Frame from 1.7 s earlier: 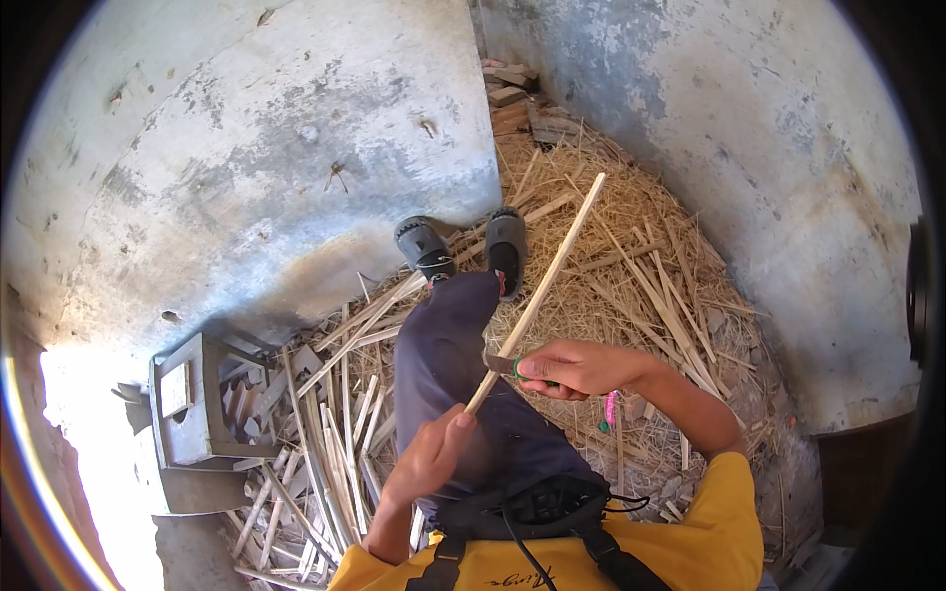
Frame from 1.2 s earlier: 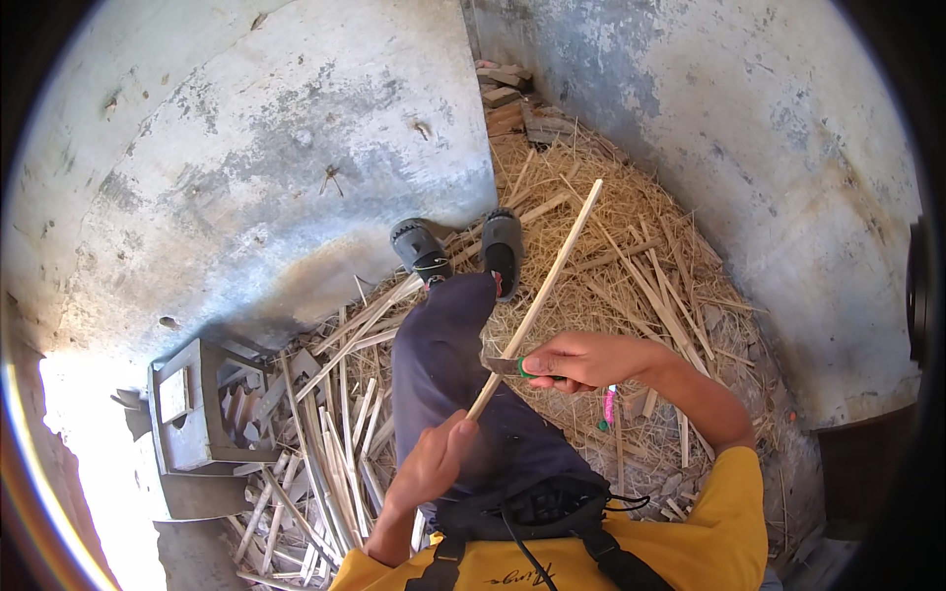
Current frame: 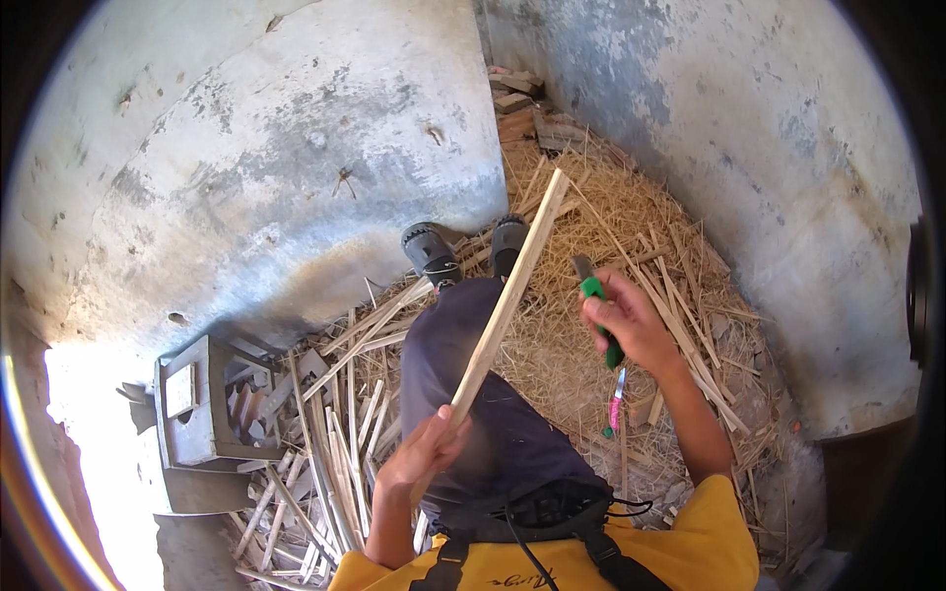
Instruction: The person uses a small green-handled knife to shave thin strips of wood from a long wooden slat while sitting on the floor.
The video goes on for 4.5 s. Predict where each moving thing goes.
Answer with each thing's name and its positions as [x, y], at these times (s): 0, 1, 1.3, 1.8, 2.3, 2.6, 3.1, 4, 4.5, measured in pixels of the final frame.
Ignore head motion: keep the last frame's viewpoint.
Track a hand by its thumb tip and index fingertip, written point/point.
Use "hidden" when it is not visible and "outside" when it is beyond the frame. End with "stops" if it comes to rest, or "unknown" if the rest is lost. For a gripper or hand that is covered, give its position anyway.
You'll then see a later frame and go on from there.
long pale wooden slat: [491, 340] [517, 328] [515, 332] [500, 344] [511, 331] [511, 332] [512, 336] [498, 338] [508, 321]
green-handled utility knife: [596, 300] [528, 353] [537, 329] [570, 308] [519, 361] [526, 358] [531, 352] [517, 359] [531, 363]
left hand: [443, 402]/[460, 439] [463, 395]/[482, 435] [464, 404]/[482, 442] [452, 413]/[466, 452] [460, 402]/[482, 441] [465, 402]/[484, 441] [465, 405]/[482, 447] [466, 408]/[468, 426] [482, 408]/[470, 411]
right hand: [585, 300]/[581, 302] [524, 370]/[535, 347] [548, 327]/[561, 315] [565, 315]/[569, 293] [529, 376]/[519, 360] [529, 377]/[524, 366] [534, 363]/[536, 355] [525, 376]/[525, 367] [531, 378]/[531, 369]

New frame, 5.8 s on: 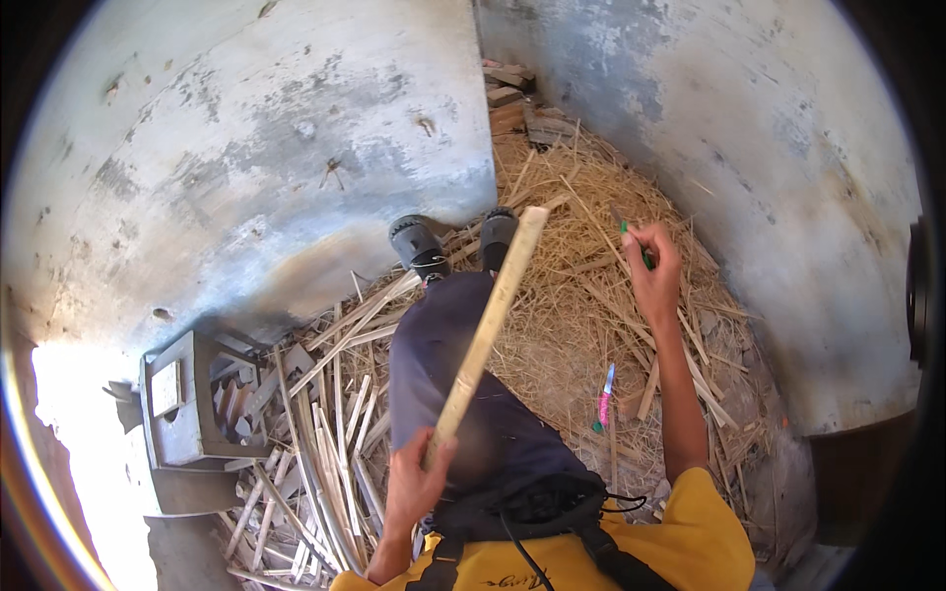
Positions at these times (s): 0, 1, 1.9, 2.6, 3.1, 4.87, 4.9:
long pale wooden slat: [473, 366] [493, 326] [469, 331] [489, 335] [487, 391] [478, 392] [466, 391]
green-handled utility knife: [631, 238] [514, 356] [541, 320] [515, 341] [630, 209] [655, 204] [651, 204]
left hand: [455, 440]/[444, 440] [468, 414]/[454, 420] [435, 409]/[449, 437] [455, 416]/[465, 436] [445, 450]/[451, 476] [433, 442]/[449, 480] [426, 439]/[444, 478]
right hand: [622, 237]/[624, 241] [515, 368]/[514, 361] [538, 326]/[543, 322] [513, 356]/[511, 348] [608, 207]/[610, 213] [653, 203]/[655, 198] [650, 206]/[650, 204]

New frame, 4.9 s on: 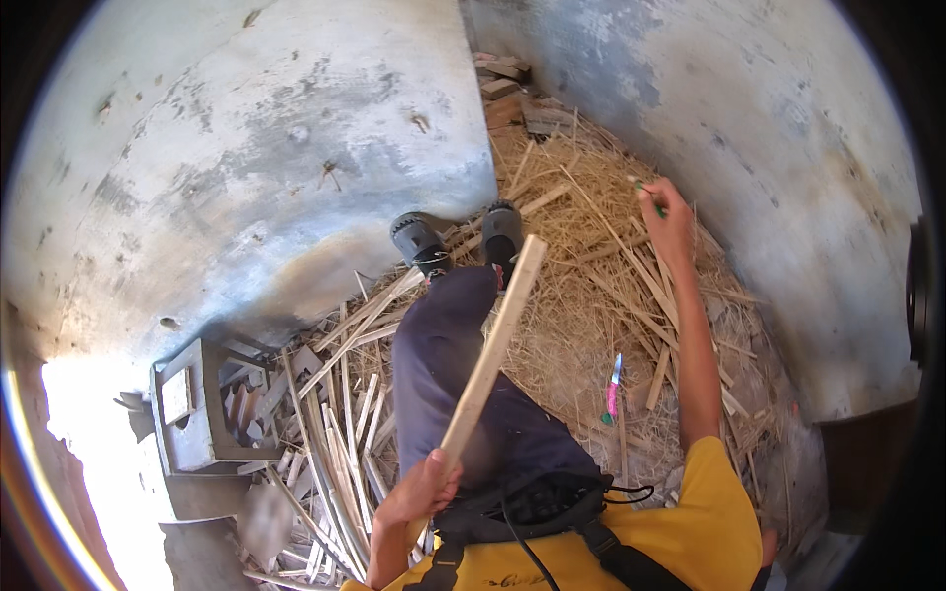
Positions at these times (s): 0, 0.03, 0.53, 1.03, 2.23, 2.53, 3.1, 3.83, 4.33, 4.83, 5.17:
long pale wooden slat: [476, 390] [464, 390] [477, 352] [497, 344] [486, 334] [485, 330] [481, 336] [484, 352] [463, 355] [472, 340] [473, 341]
green-handled utility knife: [645, 191] [640, 191] [550, 289] [567, 277] [554, 284] [509, 355] [522, 335] [537, 314] [555, 304] [502, 364] [605, 242]
left hand: [434, 442]/[452, 479] [427, 440]/[447, 477] [441, 397]/[466, 415] [475, 416]/[471, 409] [486, 376]/[466, 352] [484, 376]/[465, 354] [480, 381]/[464, 370] [481, 401]/[464, 391] [466, 406]/[446, 397] [474, 396]/[450, 385] [481, 430]/[461, 419]
right hand: [642, 190]/[644, 185] [639, 193]/[640, 190] [537, 292]/[545, 265] [534, 277]/[535, 288] [554, 295]/[550, 275] [511, 367]/[514, 349] [523, 349]/[523, 331] [534, 326]/[535, 308] [548, 306]/[551, 293] [497, 379]/[500, 355] [587, 249]/[593, 245]

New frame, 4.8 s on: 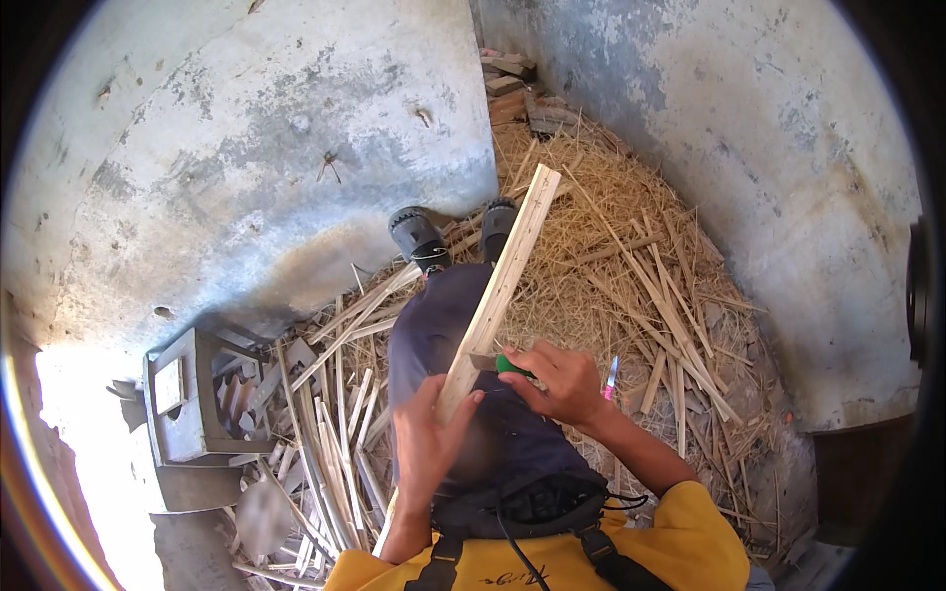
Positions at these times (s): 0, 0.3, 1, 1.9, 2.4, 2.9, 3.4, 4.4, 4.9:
long pale wooden slat: [477, 337] [478, 338] [475, 345] [462, 378] [467, 345] [475, 347] [471, 350] [456, 363] [489, 355]
green-handled utility knife: [507, 363] [617, 243] [512, 365] [620, 230] [512, 365] [513, 363] [520, 344] [582, 255] [576, 276]
left hand: [477, 395]/[453, 382] [482, 430]/[462, 417] [474, 403]/[453, 394] [460, 429]/[442, 419] [468, 400]/[444, 393] [474, 406]/[452, 394] [468, 408]/[448, 397] [450, 421]/[436, 414] [469, 419]/[468, 406]
right hand: [501, 378]/[506, 354] [600, 250]/[605, 246] [505, 378]/[512, 353] [620, 230]/[615, 229] [506, 381]/[510, 355] [505, 380]/[513, 352] [513, 358]/[521, 334] [580, 263]/[579, 259] [548, 274]/[529, 258]

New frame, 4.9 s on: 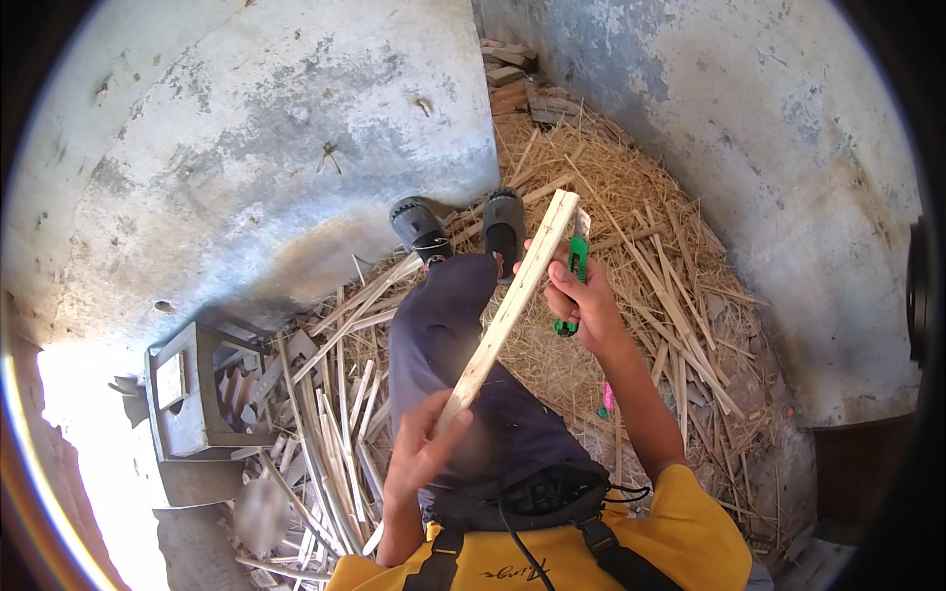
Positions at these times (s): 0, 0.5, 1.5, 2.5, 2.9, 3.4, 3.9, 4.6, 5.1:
long pale wooden slat: [489, 346] [489, 340] [487, 323] [457, 373] [470, 337] [474, 337] [470, 380] [488, 339] [465, 334]
green-handled utility knife: [576, 266] [573, 267] [511, 366] [623, 206] [515, 351] [504, 358] [598, 229] [541, 304] [586, 285]
left hand: [469, 411]/[468, 397] [464, 411]/[476, 394] [479, 396]/[470, 382] [454, 429]/[439, 413] [471, 393]/[452, 381] [476, 392]/[456, 380] [469, 429]/[450, 419] [459, 390]/[490, 405] [430, 375]/[465, 405]
right hand: [548, 264]/[529, 248] [556, 273]/[544, 258] [504, 380]/[505, 350] [619, 209]/[616, 212] [507, 364]/[518, 344] [497, 374]/[503, 348] [587, 230]/[596, 232] [540, 317]/[544, 303] [571, 293]/[580, 275]

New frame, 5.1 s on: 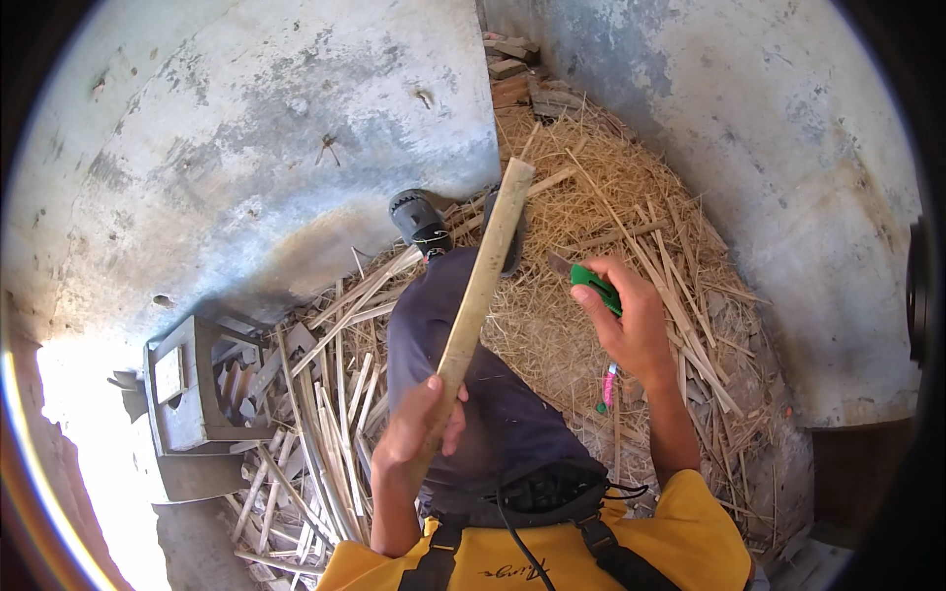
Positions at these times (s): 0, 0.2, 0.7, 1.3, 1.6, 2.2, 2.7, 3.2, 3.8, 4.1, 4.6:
long pale wooden slat: [466, 328] [487, 326] [497, 326] [499, 337] [504, 337] [503, 354] [498, 368] [500, 364] [491, 371] [465, 377] [479, 360]
green-handled utility knife: [590, 281] [546, 317] [519, 338] [560, 309] [538, 324] [570, 287] [639, 240] [591, 275] [583, 275] [648, 220] [611, 242]
left hand: [430, 370]/[465, 400] [446, 374]/[476, 404] [462, 381]/[483, 406] [461, 394]/[482, 420] [462, 396]/[480, 425] [464, 409]/[480, 434] [460, 422]/[471, 450] [457, 414]/[474, 448] [450, 424]/[465, 457] [431, 426]/[444, 460] [436, 403]/[452, 435]
right hand: [575, 288]/[584, 270] [536, 329]/[546, 302] [518, 352]/[524, 332] [554, 319]/[566, 300] [536, 340]/[542, 320] [559, 299]/[568, 281] [625, 241]/[633, 235] [578, 286]/[591, 269] [577, 278]/[588, 266] [640, 220]/[641, 224] [582, 244]/[572, 237]

